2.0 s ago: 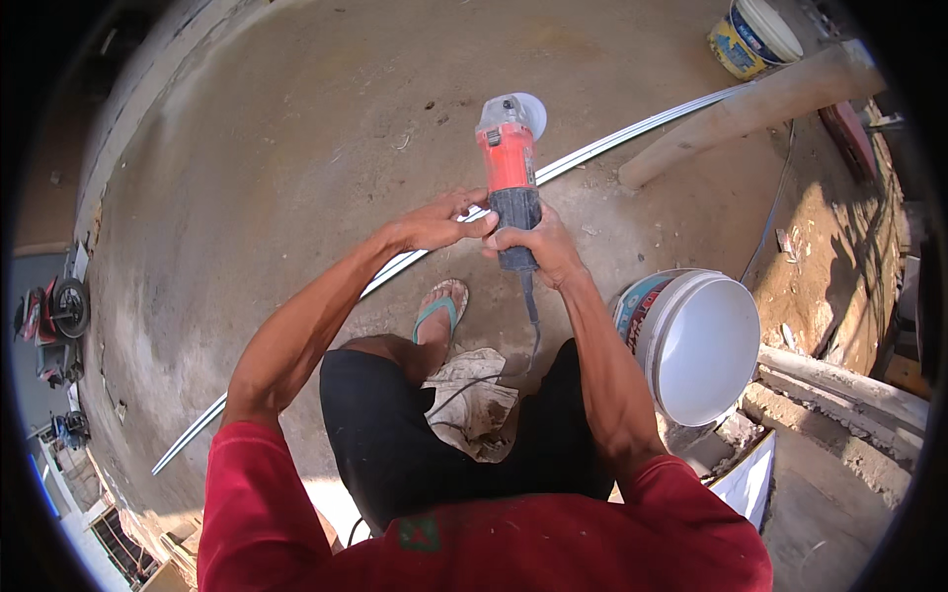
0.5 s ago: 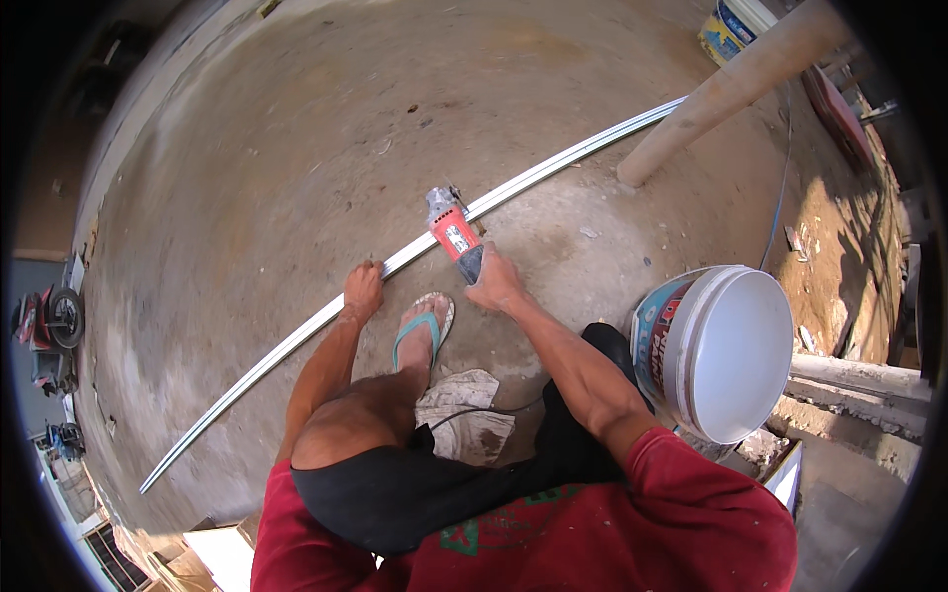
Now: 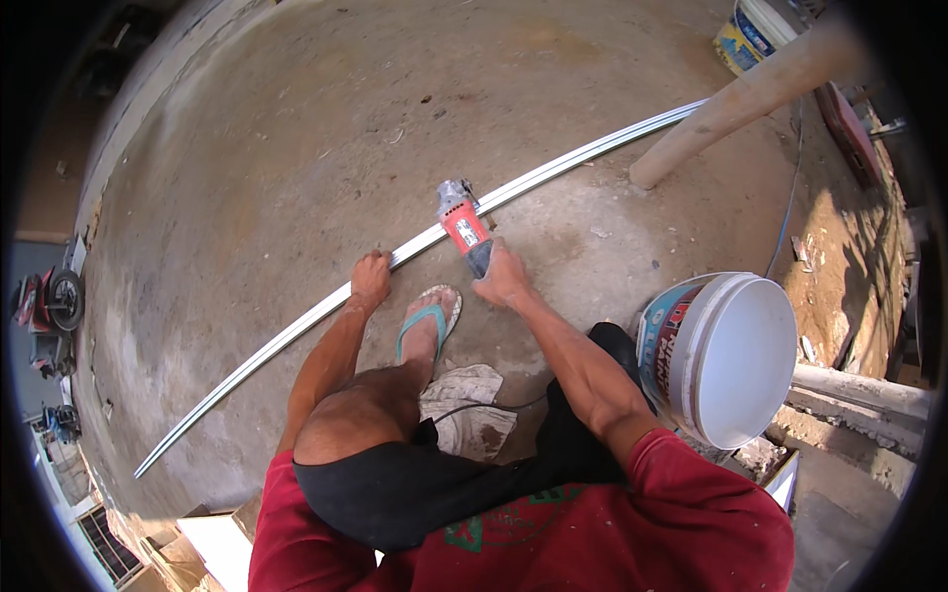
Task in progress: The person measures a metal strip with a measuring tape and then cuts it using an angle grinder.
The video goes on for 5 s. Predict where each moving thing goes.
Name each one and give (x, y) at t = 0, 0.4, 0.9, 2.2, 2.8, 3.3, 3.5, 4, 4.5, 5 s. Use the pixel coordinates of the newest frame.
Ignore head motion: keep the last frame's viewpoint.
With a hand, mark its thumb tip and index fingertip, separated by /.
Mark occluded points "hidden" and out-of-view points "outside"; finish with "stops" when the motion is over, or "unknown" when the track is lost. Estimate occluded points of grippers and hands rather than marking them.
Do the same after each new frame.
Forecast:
red angle grinder: (465, 228) (468, 229) (471, 231) (464, 219) (457, 213) (457, 214) (458, 216) (468, 226) (451, 201) (450, 203)
long silver metal strip: (409, 250) (406, 252) (409, 250) (407, 241) (401, 237) (403, 236) (405, 236) (406, 236) (401, 228) (401, 225)
left hand: (381, 273)/(386, 261) (383, 274)/(387, 259) (385, 272)/(388, 260) (384, 266)/(383, 247) (377, 263)/(371, 251) (378, 261)/(371, 252) (380, 260)/(374, 251) (381, 263)/(374, 250) (372, 255)/(369, 240) (372, 246)/(372, 238)
right hand: (483, 278)/(498, 249) (483, 281)/(499, 252) (492, 283)/(505, 253) (482, 273)/(499, 243) (479, 264)/(496, 237) (479, 267)/(492, 237) (481, 267)/(494, 237) (483, 279)/(501, 248) (476, 262)/(490, 232) (469, 259)/(484, 229)

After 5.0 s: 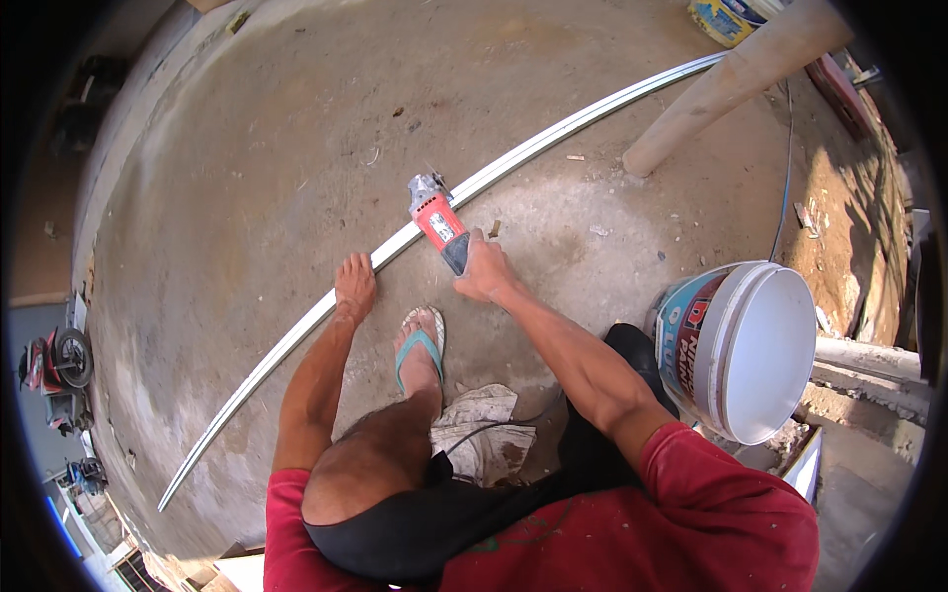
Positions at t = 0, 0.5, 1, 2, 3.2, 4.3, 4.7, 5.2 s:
red angle grinder: (438, 222) (441, 226) (443, 229) (432, 217) (420, 198) hidden (794, 564) (765, 533)
long silver metal strip: (393, 247) (394, 246) (394, 245) (379, 241) (346, 281) stops
left hand: (365, 273)/(364, 265) (366, 271)/(365, 263) (367, 271)/(365, 262) (346, 266)/(345, 262) (364, 183)/(395, 254) outside/(739, 552) outside/(731, 569) (267, 519)/(243, 476)
right hand: (467, 278)/(478, 243) (469, 279)/(481, 244) (473, 282)/(486, 247) (459, 274)/(472, 240) (421, 288)/(436, 246) outside/(764, 578) (738, 588)/(745, 575) (724, 541)/(737, 549)

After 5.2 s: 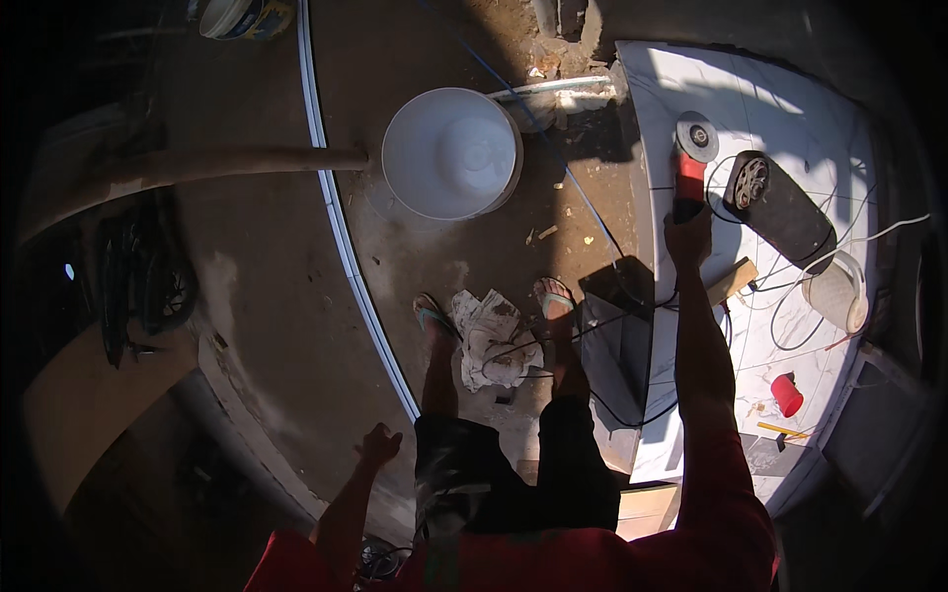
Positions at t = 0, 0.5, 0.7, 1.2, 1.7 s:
red angle grinder: (692, 175) (699, 180) (718, 188) stops
left hand: (403, 433)/(391, 428) (421, 484)/(409, 486) (420, 467)/(410, 471) (414, 449)/(405, 451) (383, 382)/(367, 373)
right hand: (670, 215)/(703, 204) (678, 212)/(713, 206) (690, 218)/(726, 215) (697, 251)/(735, 246) (576, 372)/(591, 361)

